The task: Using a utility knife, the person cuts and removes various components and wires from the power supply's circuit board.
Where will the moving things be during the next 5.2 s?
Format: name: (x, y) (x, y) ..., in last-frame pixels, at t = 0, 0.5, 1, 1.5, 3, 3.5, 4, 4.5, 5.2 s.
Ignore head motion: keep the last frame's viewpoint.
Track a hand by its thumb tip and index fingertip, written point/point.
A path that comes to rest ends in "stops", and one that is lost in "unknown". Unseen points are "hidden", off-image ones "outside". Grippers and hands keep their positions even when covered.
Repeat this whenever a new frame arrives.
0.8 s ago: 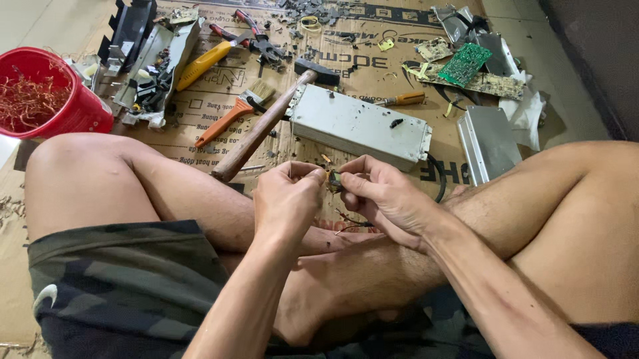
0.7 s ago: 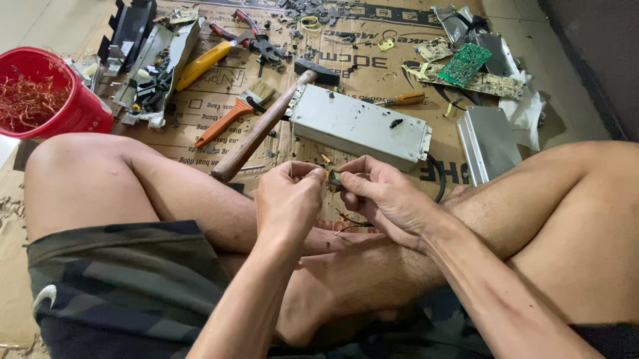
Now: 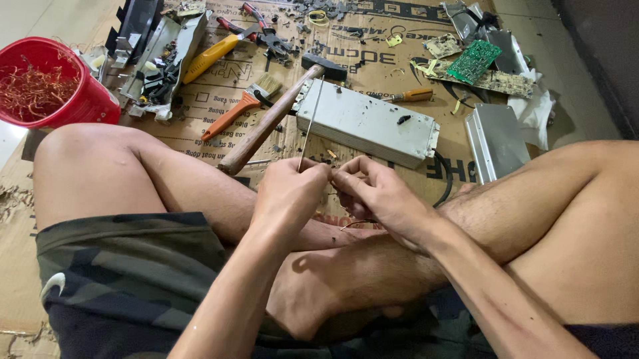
small yellow-taped transformer: (332, 176) (336, 181) (356, 169) (361, 158) (365, 151) (374, 118) stops
yellow-handled knife: (301, 168) (309, 164) (294, 162) (300, 173) (301, 195) (321, 194) stops
wooden-handled hammer: (280, 111) (280, 111) (280, 111) (280, 111) (280, 111) (284, 100) (284, 85) (319, 141) (335, 145)
left hand: (330, 178)/(335, 180) (330, 177)/(327, 188) (320, 164)/(321, 165) (325, 184)/(333, 177) (343, 175)/(328, 176) (303, 144)/(282, 127) (281, 123)/(272, 135) (335, 175)/(326, 193) (344, 182)/(327, 192)
right hand: (337, 173)/(334, 179) (343, 176)/(338, 183) (359, 158)/(349, 166) (372, 157)/(365, 154) (371, 149)/(366, 142) (379, 114)/(379, 114) (381, 125)/(369, 116) (373, 127)/(381, 117) (373, 127)/(379, 110)

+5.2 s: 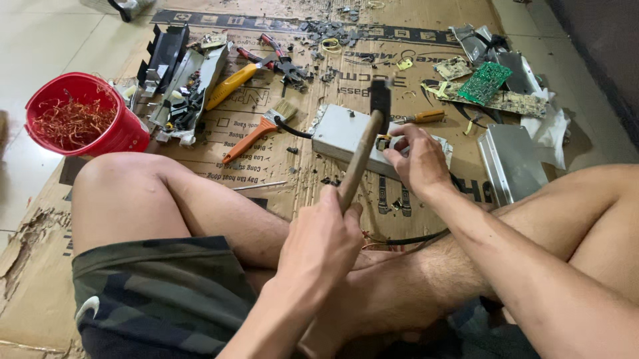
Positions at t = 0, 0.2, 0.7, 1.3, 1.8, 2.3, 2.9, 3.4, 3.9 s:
small yellow-taped transformer: (383, 142) (383, 142) (382, 142) (381, 142) (381, 142) (374, 152) (350, 187) (372, 174) (371, 176)
wooden-handled hammer: (353, 175) (359, 176) (367, 177) (375, 149) (370, 123) (333, 155) (346, 156) (350, 148) (351, 150)
left hand: (361, 207)/(344, 215) (358, 213)/(341, 216) (364, 207)/(348, 211) (375, 188)/(366, 193) (366, 167)/(355, 169) (352, 170)/(340, 151) (351, 196)/(345, 180) (361, 196)/(363, 175) (363, 190)/(365, 170)
right hand: (387, 150)/(392, 134) (388, 154)/(395, 141) (400, 166)/(403, 146) (399, 163)/(401, 148) (388, 157)/(398, 141) (378, 161)/(377, 151) (360, 183)/(356, 188) (376, 169)/(368, 178) (376, 177)/(364, 184)

